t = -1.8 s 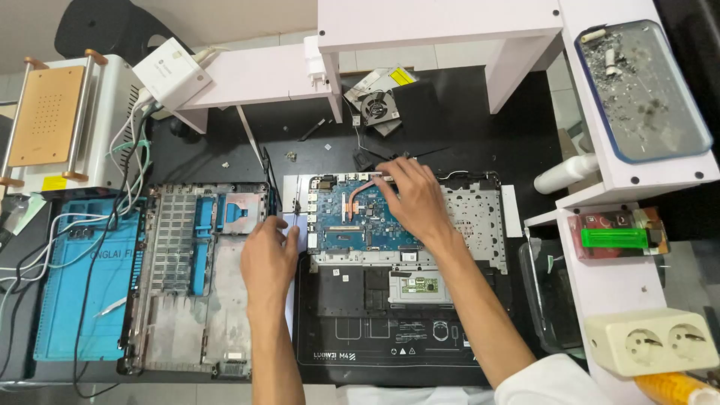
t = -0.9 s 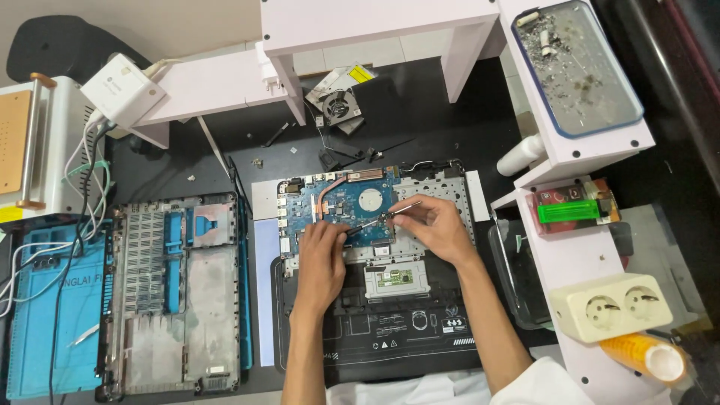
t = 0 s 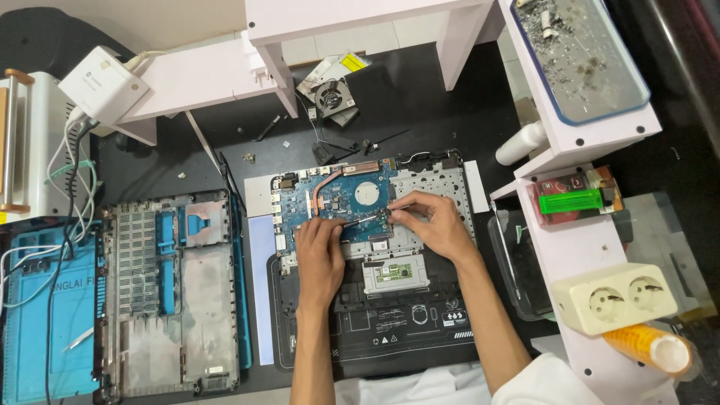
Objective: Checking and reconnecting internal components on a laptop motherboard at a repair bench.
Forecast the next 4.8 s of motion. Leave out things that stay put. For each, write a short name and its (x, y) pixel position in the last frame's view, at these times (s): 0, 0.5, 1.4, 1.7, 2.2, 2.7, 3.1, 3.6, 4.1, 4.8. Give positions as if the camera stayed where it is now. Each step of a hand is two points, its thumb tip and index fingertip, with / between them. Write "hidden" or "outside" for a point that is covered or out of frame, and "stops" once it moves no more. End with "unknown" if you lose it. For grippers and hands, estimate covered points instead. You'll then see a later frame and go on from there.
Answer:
thin black-handled screwdriver: (362, 219) (359, 214) (357, 213) (345, 213) (350, 243) (345, 245) (362, 252) hidden hidden hidden
left hand: (337, 228)/(343, 224) (328, 228)/(333, 222) (324, 234)/(330, 220) (314, 229)/(324, 211) (314, 274)/(326, 262) (308, 274)/(320, 264) (330, 274)/(337, 262) (348, 267)/(353, 258) (365, 269)/(365, 252) (359, 272)/(356, 261)
right hand: (394, 216)/(391, 209) (412, 194)/(403, 196) (407, 198)/(401, 195) (400, 206)/(395, 200) (387, 246)/(384, 239) (384, 261)/(383, 256) (383, 261)/(381, 257) (384, 261)/(386, 256) (388, 260)/(387, 251) (391, 261)/(381, 248)

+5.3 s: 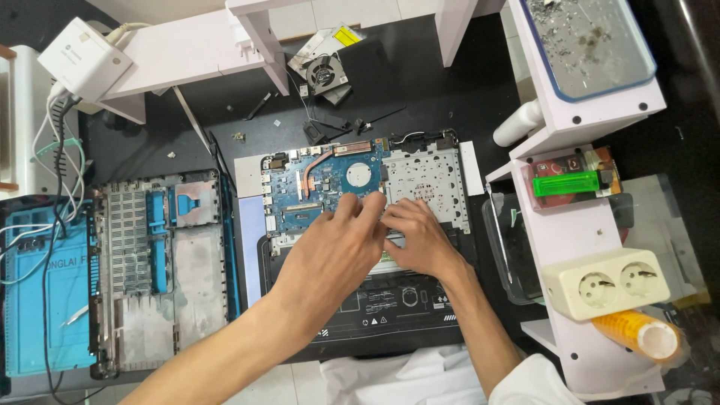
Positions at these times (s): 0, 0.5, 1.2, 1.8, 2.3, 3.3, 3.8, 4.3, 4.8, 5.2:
thin black-handled screwdriver: hidden hidden hidden hidden (346, 228) (377, 217) (374, 217) (374, 217) (376, 206) (377, 206)
left hand: (350, 243)/(344, 234) (347, 246)/(341, 235) (348, 252)/(342, 247) (342, 258)/(339, 250) (314, 240)/(318, 230) (350, 210)/(346, 217) (349, 209)/(343, 222) (353, 210)/(346, 224) (357, 199)/(346, 213) (358, 200)/(347, 212)
right hand: (386, 241)/(383, 231) (381, 242)/(381, 236) (381, 243)/(377, 229) (379, 246)/(379, 237) (377, 247)/(376, 228) (402, 224)/(405, 212) (402, 221)/(406, 210) (400, 222)/(399, 206) (395, 211)/(393, 198) (395, 211)/(394, 199)

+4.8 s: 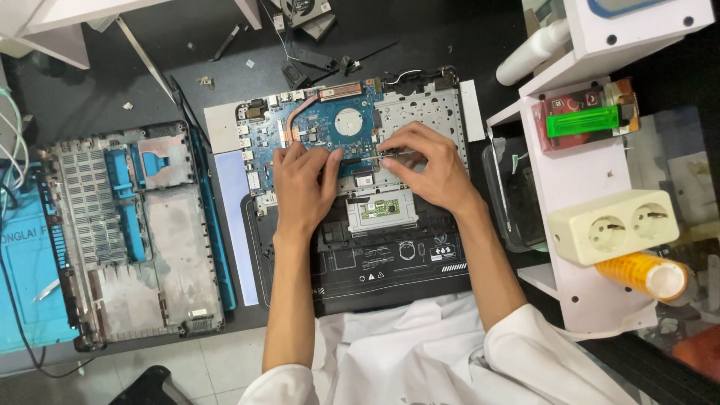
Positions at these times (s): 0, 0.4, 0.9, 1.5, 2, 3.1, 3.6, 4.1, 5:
thin black-handled screwdriver: (362, 159) (364, 159) (362, 161) (364, 165) (344, 162) (340, 155) (344, 146) (361, 169) hidden
left hand: (340, 151)/(329, 169) (342, 152)/(330, 167) (347, 159)/(331, 161) (354, 166)/(333, 166) (300, 147)/(299, 169) (291, 146)/(294, 169) (312, 153)/(295, 150) (324, 189)/(341, 167) (370, 196)/(375, 178)
right hand: (385, 164)/(381, 149) (384, 164)/(383, 151) (384, 166)/(384, 152) (388, 161)/(388, 154) (401, 141)/(399, 138) (398, 138)/(393, 133) (397, 141)/(393, 135) (401, 141)/(393, 118) (395, 141)/(393, 117)

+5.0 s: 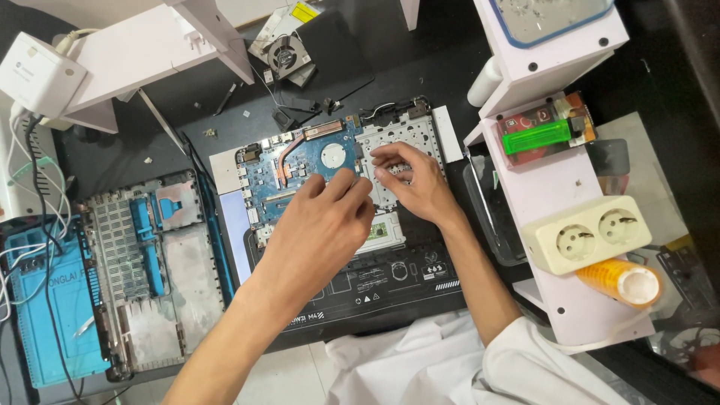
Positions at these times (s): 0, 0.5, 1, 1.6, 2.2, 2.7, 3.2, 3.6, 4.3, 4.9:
thin black-handled screwdriver: hidden hidden hidden hidden hidden hidden hidden hidden (378, 225) (322, 214)
left hand: (344, 225)/(348, 208) (375, 236)/(381, 214) (366, 223)/(373, 194) (387, 232)/(375, 207) (367, 220)/(370, 202) (357, 225)/(355, 214) (356, 221)/(356, 206) (346, 223)/(351, 208) (350, 229)/(344, 228) (290, 223)/(288, 238)
right hand: (377, 173)/(374, 152) (379, 171)/(375, 156) (378, 171)/(375, 157) (380, 171)/(376, 158) (383, 176)/(375, 158) (383, 170)/(375, 156) (383, 173)/(374, 156) (383, 161)/(375, 157) (420, 142)/(385, 154) (398, 195)/(373, 188)

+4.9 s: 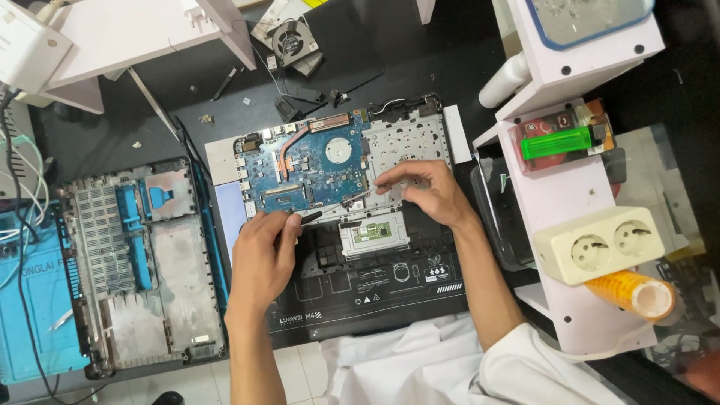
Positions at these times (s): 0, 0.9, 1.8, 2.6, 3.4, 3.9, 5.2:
thin black-handled screwdriver: (328, 209) (295, 232) (287, 232) (310, 229) hidden hidden hidden
left hand: (296, 218)/(292, 233) (278, 243)/(275, 241) (269, 242)/(266, 236) (286, 257)/(296, 238) (294, 256)/(304, 235) (321, 238)/(329, 220) (302, 241)/(308, 224)
right hand: (407, 193)/(381, 184) (385, 183)/(380, 179) (384, 185)/(380, 177) (383, 185)/(379, 177) (384, 185)/(378, 178) stops

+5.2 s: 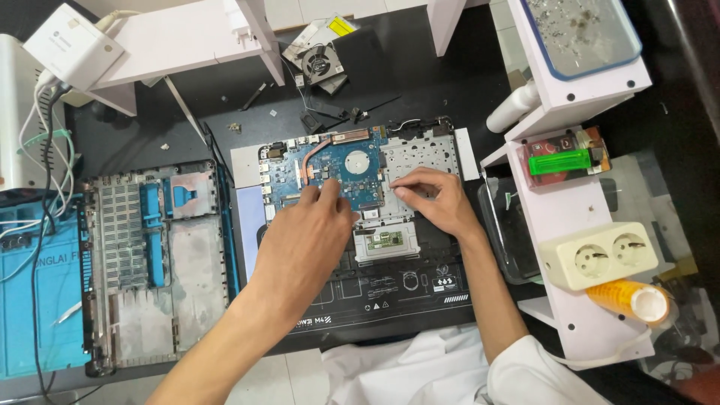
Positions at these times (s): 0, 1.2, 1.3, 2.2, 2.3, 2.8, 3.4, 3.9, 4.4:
thin black-handled screwdriver: hidden (298, 234) (294, 237) (317, 227) (334, 225) (321, 217) (306, 208) (344, 204) (352, 203)
left hand: (322, 235)/(329, 219) (279, 247)/(277, 240) (275, 248)/(272, 237) (300, 241)/(298, 231) (319, 236)/(308, 226) (327, 229)/(321, 216) (295, 211)/(281, 214) (310, 217)/(308, 218) (318, 216)/(316, 217)

